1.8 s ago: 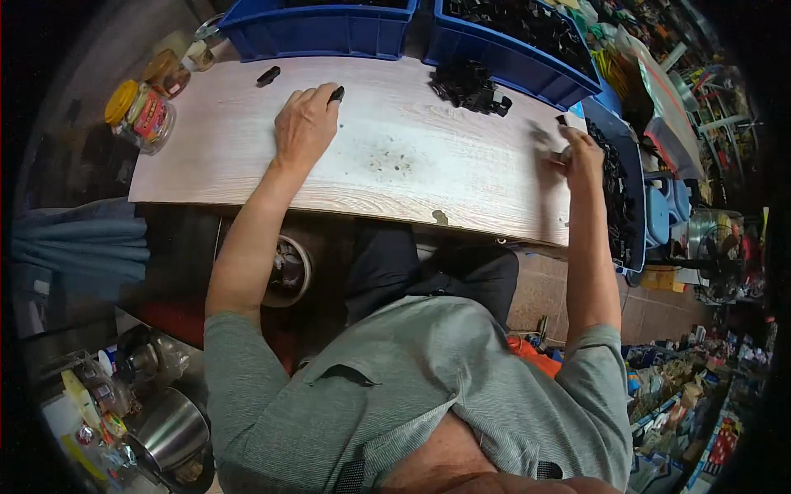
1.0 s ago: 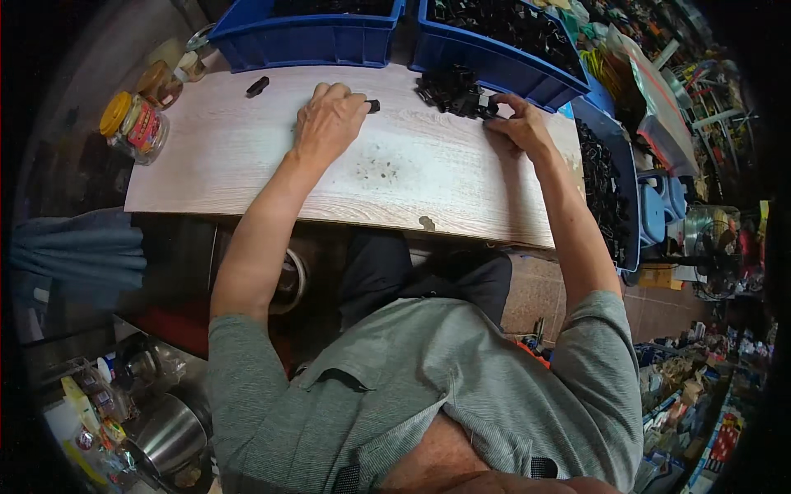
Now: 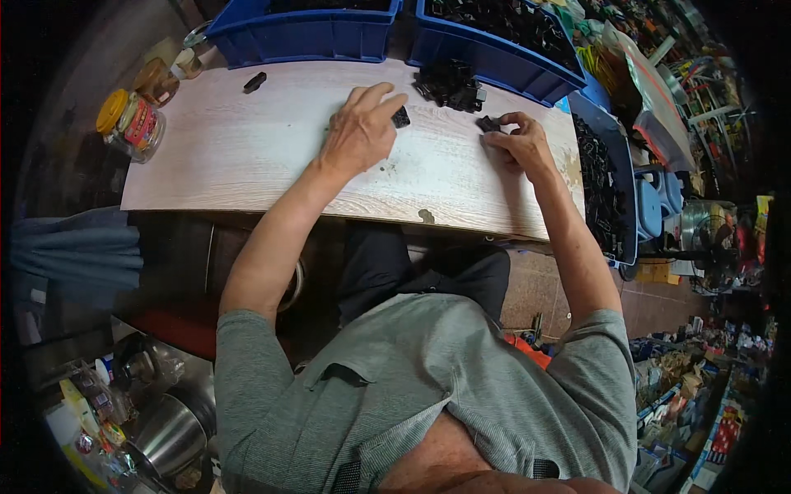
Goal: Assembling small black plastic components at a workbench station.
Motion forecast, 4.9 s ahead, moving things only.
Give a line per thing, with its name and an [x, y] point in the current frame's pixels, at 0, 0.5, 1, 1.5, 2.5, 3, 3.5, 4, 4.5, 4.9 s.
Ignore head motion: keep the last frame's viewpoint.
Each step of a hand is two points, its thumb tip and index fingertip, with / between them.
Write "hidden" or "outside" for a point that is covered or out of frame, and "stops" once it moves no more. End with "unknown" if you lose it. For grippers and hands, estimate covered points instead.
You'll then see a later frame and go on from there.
black plastic insert: [400, 117] [399, 111] [405, 117] [405, 117] [458, 153] hidden hidden hidden hidden hidden
black plastic buckle frame: [488, 125] [476, 129] [474, 160] [460, 151] [460, 152] [464, 153] [471, 144] hidden hidden hidden
black plastic insert: [255, 83] [255, 83] [255, 83] [255, 83] [255, 83] [255, 83] [255, 83] [274, 80] [350, 105] [352, 107]
black plastic buckle frame: hidden hidden hidden hidden hidden hidden hidden hidden [477, 99] [491, 108]
left hand: [384, 117]/[398, 96] [398, 131]/[409, 116] [459, 153]/[469, 143] [451, 139]/[448, 135] [446, 149]/[457, 140] [441, 157]/[462, 143] [369, 104]/[362, 81] [276, 81]/[273, 77] [351, 117]/[358, 103] [346, 126]/[359, 106]
right hand: [488, 130]/[496, 121] [484, 134]/[486, 136] [473, 147]/[474, 158] [465, 135]/[469, 145] [452, 162]/[458, 149] [453, 164]/[458, 152] [474, 152]/[480, 146] [551, 117]/[552, 119] [473, 93]/[482, 98] [498, 113]/[503, 116]

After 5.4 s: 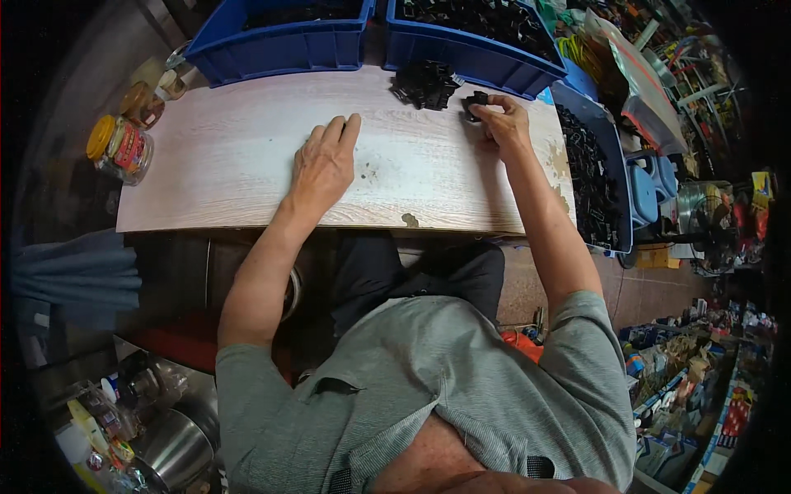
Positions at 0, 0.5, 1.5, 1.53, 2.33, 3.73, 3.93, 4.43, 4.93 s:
black plastic insert: [346, 125] [361, 134] [353, 137] [353, 137] [358, 133] hidden hidden hidden hidden
black plastic buckle frame: [475, 107] [485, 112] [460, 128] [459, 129] [430, 138] [439, 148] [433, 151] hidden hidden
black plastic buckle frame: [481, 98] [488, 98] [469, 113] [467, 113] hidden [483, 130] stops
left hand: [341, 144]/[352, 115] [352, 144]/[351, 120] [447, 137]/[443, 121] [445, 135]/[440, 119] [351, 140]/[351, 121] [417, 167]/[433, 144] [418, 162]/[425, 135] [472, 154]/[480, 136] [469, 152]/[479, 127]
right hand: [471, 107]/[483, 101] [484, 102]/[488, 110] [463, 118]/[465, 126] [462, 119]/[464, 126] [435, 149]/[444, 133] [426, 162]/[429, 146] [437, 163]/[443, 154] [594, 166]/[593, 166] [582, 170]/[586, 168]

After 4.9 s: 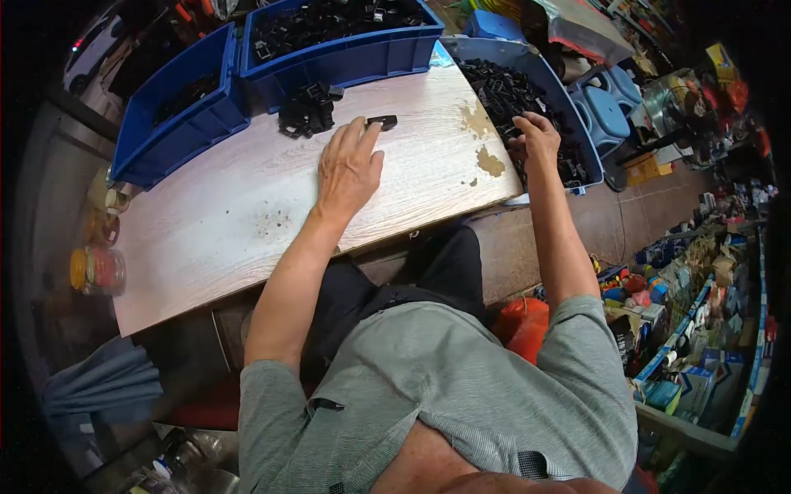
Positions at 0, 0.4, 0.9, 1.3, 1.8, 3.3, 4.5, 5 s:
handful of black plastic parts: hidden hidden hidden hidden hidden hidden [218, 89] [208, 76]
left hand: [377, 154]/[376, 126] [376, 155]/[376, 130] [373, 160]/[372, 135] [372, 160]/[372, 135] [376, 155]/[373, 131] [231, 99]/[219, 68] [223, 103]/[220, 81] [215, 88]/[210, 80]
right hand: [515, 117]/[520, 113] [479, 109]/[472, 108] [466, 110]/[475, 97] [488, 97]/[500, 90] [509, 97]/[520, 96] [274, 163]/[267, 160] [279, 158]/[268, 155] [279, 154]/[267, 152]

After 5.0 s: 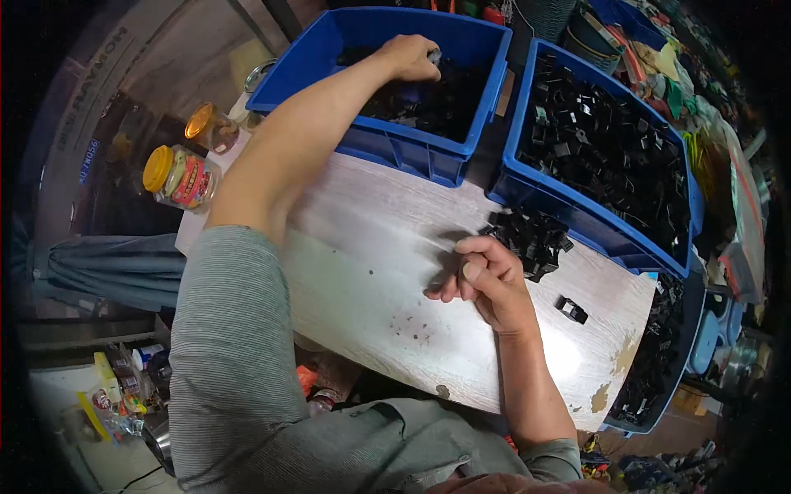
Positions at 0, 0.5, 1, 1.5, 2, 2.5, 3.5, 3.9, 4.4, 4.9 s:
handful of black plastic parts: [434, 58] [380, 29] [359, 176] [385, 191] [362, 194] [362, 194] [362, 194] hidden hidden hidden
handful of black plastic parts: hidden hidden hidden hidden hidden [415, 98] [316, 69] [384, 175] [350, 174] [350, 174]
left hand: [433, 79]/[432, 61] [398, 42]/[394, 29] [378, 172]/[375, 152] [389, 193]/[387, 164] [401, 121]/[400, 72] [402, 123]/[417, 98] [338, 72]/[331, 51] [394, 180]/[399, 168] [458, 219]/[473, 203] [418, 225]/[426, 213]

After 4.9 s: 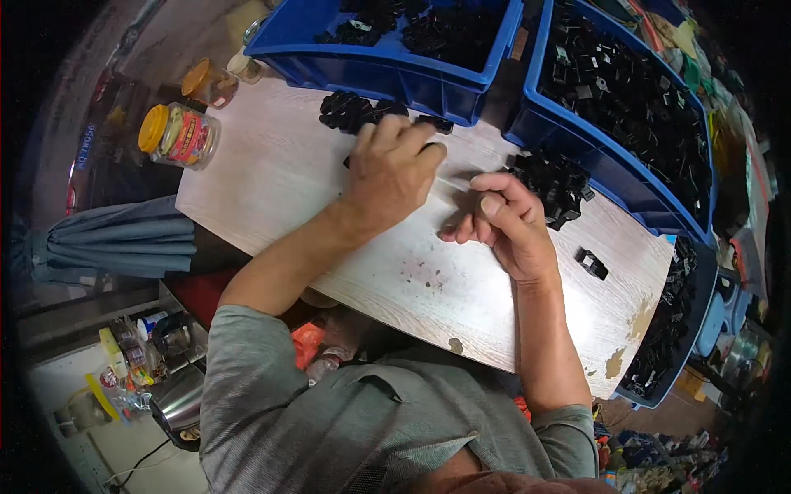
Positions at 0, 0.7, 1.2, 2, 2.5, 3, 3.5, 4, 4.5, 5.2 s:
handful of black plastic parts: hidden hidden hidden [474, 48] [478, 42] outside [365, 118] [348, 123] stops
left hand: [432, 164]/[440, 151] [469, 78]/[474, 26] [469, 61]/[491, 38] [456, 62]/[478, 45] [471, 62]/[476, 51] outside [385, 122]/[372, 99] [341, 17]/[318, 2] [428, 63]/[395, 42] [425, 66]/[431, 45]

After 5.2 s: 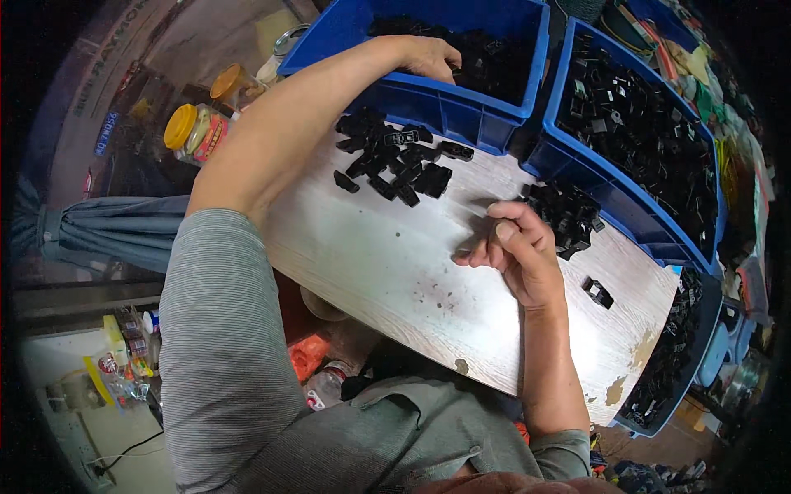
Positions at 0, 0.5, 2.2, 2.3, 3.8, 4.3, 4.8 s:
black plastic buckle frame: [597, 291] [597, 291] [597, 291] [597, 291] [567, 280] [556, 294] [556, 300]
handful of black plastic parts: [454, 67] [458, 64] [382, 134] stops
black plastic insert: hidden hidden [385, 170] [384, 171] [540, 287] [546, 300] hidden
left hand: [449, 92]/[455, 71] [445, 88]/[462, 68] [371, 194]/[378, 181] [372, 198]/[379, 185] [527, 285]/[540, 275] [541, 291]/[558, 290] [532, 301]/[554, 302]
right hand: [504, 225]/[489, 210] [503, 226]/[489, 211] [503, 223]/[489, 206] [503, 222]/[488, 205] [562, 301]/[574, 284] [548, 304]/[559, 289] [542, 307]/[554, 290]

